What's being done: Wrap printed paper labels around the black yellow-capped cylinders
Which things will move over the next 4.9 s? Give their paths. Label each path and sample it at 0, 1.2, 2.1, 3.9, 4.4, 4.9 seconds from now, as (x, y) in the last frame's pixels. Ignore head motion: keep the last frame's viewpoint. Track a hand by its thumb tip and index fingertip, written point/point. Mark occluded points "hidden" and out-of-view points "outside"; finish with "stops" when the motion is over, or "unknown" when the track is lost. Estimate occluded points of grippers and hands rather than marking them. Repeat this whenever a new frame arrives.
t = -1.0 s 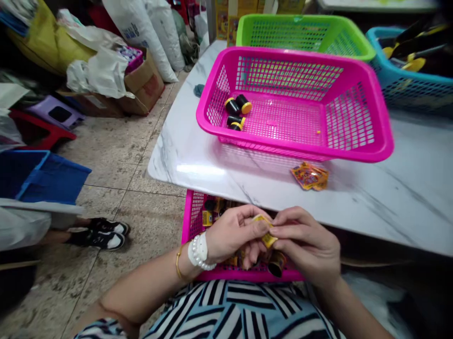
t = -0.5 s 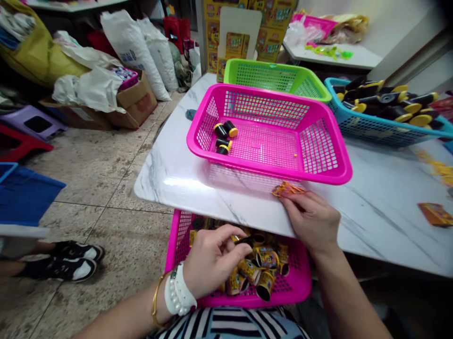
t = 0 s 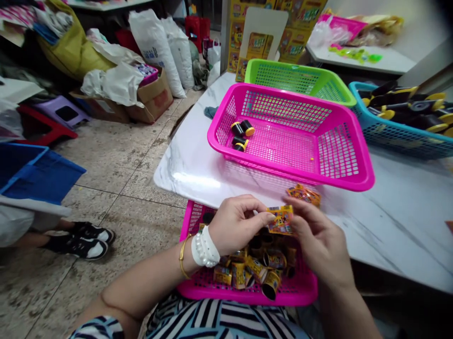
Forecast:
black yellow-capped cylinder: (241, 142) (241, 142) (289, 153) (264, 213) (264, 222) (262, 242)
yellow printed label: (280, 219) (247, 202) (236, 185) (258, 211) (259, 221) (258, 240)
left hand: (276, 215)/(270, 224) (248, 201)/(246, 209) (233, 182)/(233, 184) (266, 214)/(267, 207) (272, 236)/(273, 220) (272, 224)/(264, 232)
right hand: (283, 219)/(283, 209) (264, 204)/(258, 207) (278, 168)/(266, 148) unknown

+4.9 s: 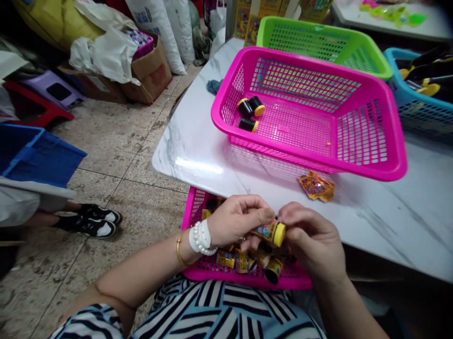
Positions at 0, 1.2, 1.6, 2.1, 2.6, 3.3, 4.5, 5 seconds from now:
black yellow-capped cylinder: (271, 232) (270, 230) (270, 231) (257, 233) hidden hidden hidden hidden
yellow printed label: (266, 230) (270, 228) (270, 229) (257, 233) hidden hidden hidden hidden
yellow printed label: hidden hidden hidden hidden (308, 178) (291, 209) (274, 204) (255, 193)
yellow printed label: hidden hidden hidden hidden hidden (293, 194) (281, 181) (281, 181)
left hand: (285, 215)/(273, 221) (276, 213)/(269, 233) (282, 222)/(271, 238) (269, 239)/(258, 230) (281, 217)/(274, 214) (276, 197)/(273, 206) (264, 198)/(265, 205) (251, 198)/(254, 201)
right hand: (287, 233)/(285, 219) (278, 238)/(278, 228) (283, 240)/(286, 233) (272, 252)/(282, 220) (309, 185)/(309, 188) (300, 198)/(300, 221) (281, 197)/(276, 213) (264, 203)/(259, 213)

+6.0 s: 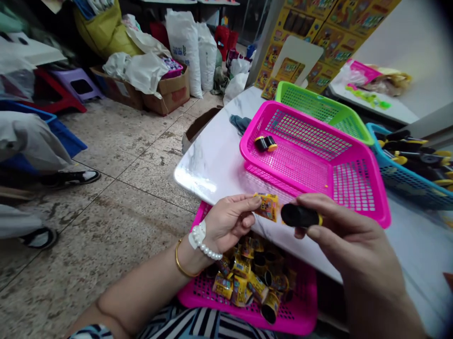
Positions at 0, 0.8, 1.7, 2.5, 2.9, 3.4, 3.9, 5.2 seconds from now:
black yellow-capped cylinder: (301, 216) (287, 224) (283, 232) (311, 238) (301, 228) (297, 238) (287, 230) (288, 233)
yellow printed label: (266, 206) (272, 216) (266, 222) (276, 218) (281, 221) (282, 228) (274, 222) (286, 230)
left hand: (265, 201)/(263, 206) (273, 209)/(271, 214) (271, 205)/(265, 217) (278, 211)/(271, 220) (284, 211)/(276, 222) (280, 215)/(274, 222) (292, 236)/(285, 226) (292, 235)/(287, 225)
right hand: (304, 227)/(302, 200) (287, 229)/(281, 207) (279, 241)/(287, 218) (306, 243)/(317, 233) (296, 234)/(300, 214) (292, 240)/(297, 225) (294, 246)/(305, 227) (287, 246)/(294, 240)

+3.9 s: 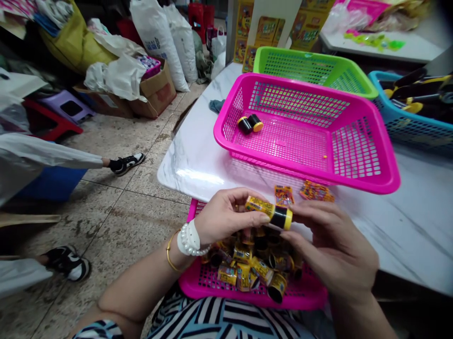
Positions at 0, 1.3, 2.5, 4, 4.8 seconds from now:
black yellow-capped cylinder: (275, 215) (277, 217) (289, 209) (266, 238) (264, 250)
yellow printed label: (260, 208) (273, 214) (288, 208) (263, 236) (261, 249)
left hand: (277, 221)/(273, 210) (278, 220)/(276, 208) (313, 197)/(289, 205) (276, 246)/(267, 233) (269, 260)/(270, 244)
right hand: (286, 229)/(291, 208) (276, 230)/(283, 223) (292, 220)/(296, 217) (270, 252)/(275, 236) (271, 260)/(276, 241)

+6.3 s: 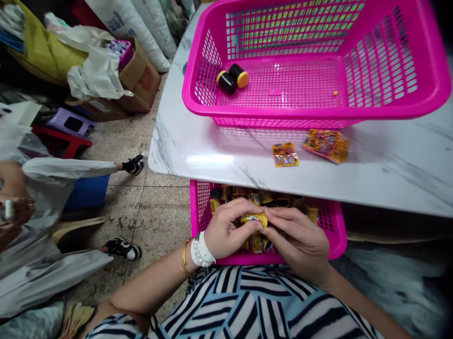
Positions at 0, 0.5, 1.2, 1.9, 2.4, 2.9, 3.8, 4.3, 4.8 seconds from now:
black yellow-capped cylinder: (255, 219) (256, 227) (264, 239) hidden hidden hidden hidden hidden hidden
black yellow-capped cylinder: (226, 82) (226, 82) (226, 82) (226, 82) (226, 82) (226, 82) (233, 81) (282, 126) (271, 165)
yellow printed label: (253, 219) (254, 226) (262, 238) hidden hidden hidden hidden hidden hidden
yellow printed label: (285, 154) (285, 154) (285, 154) (281, 159) (274, 173) (264, 170) (228, 164) (233, 167) (248, 169)
left hand: (266, 226)/(267, 216) (262, 237)/(256, 218) (270, 237)/(260, 238) (255, 206)/(253, 194) (264, 173)/(264, 179) (243, 179)/(239, 178) (223, 161)/(226, 177) (227, 166)/(231, 171) (242, 165)/(245, 173)
right hand: (267, 229)/(263, 216) (265, 231)/(259, 216) (272, 243)/(272, 241) (287, 163)/(289, 166) (285, 180)/(286, 171) (276, 170)/(278, 186) (237, 92)/(229, 86) (277, 133)/(268, 105) (278, 172)/(264, 152)

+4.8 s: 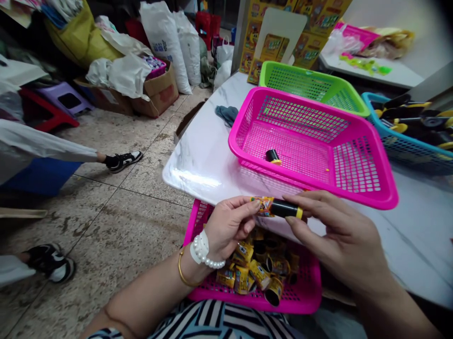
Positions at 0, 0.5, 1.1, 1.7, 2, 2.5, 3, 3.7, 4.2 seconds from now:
black yellow-capped cylinder: (286, 209) (294, 211) (279, 218) (268, 236) (263, 233) (259, 240) (256, 253) (264, 261) (262, 258)
yellow printed label: (264, 206) (259, 203) (266, 212) (262, 233) (263, 230) (260, 237) (257, 250) (265, 258) (263, 255)
left hand: (264, 202)/(261, 209) (257, 199)/(254, 202) (265, 203)/(263, 212) (280, 246)/(276, 231) (273, 239)/(268, 225) (267, 241)/(264, 234) (265, 247)/(255, 250) (265, 248)/(262, 259) (267, 245)/(261, 261)
right hand: (292, 216)/(285, 198) (295, 224)/(299, 202) (283, 231)/(282, 213) (278, 251)/(287, 225) (277, 246)/(280, 232) (272, 250)/(271, 243) (265, 269)/(266, 243) (271, 269)/(272, 261) (274, 271)/(272, 266)

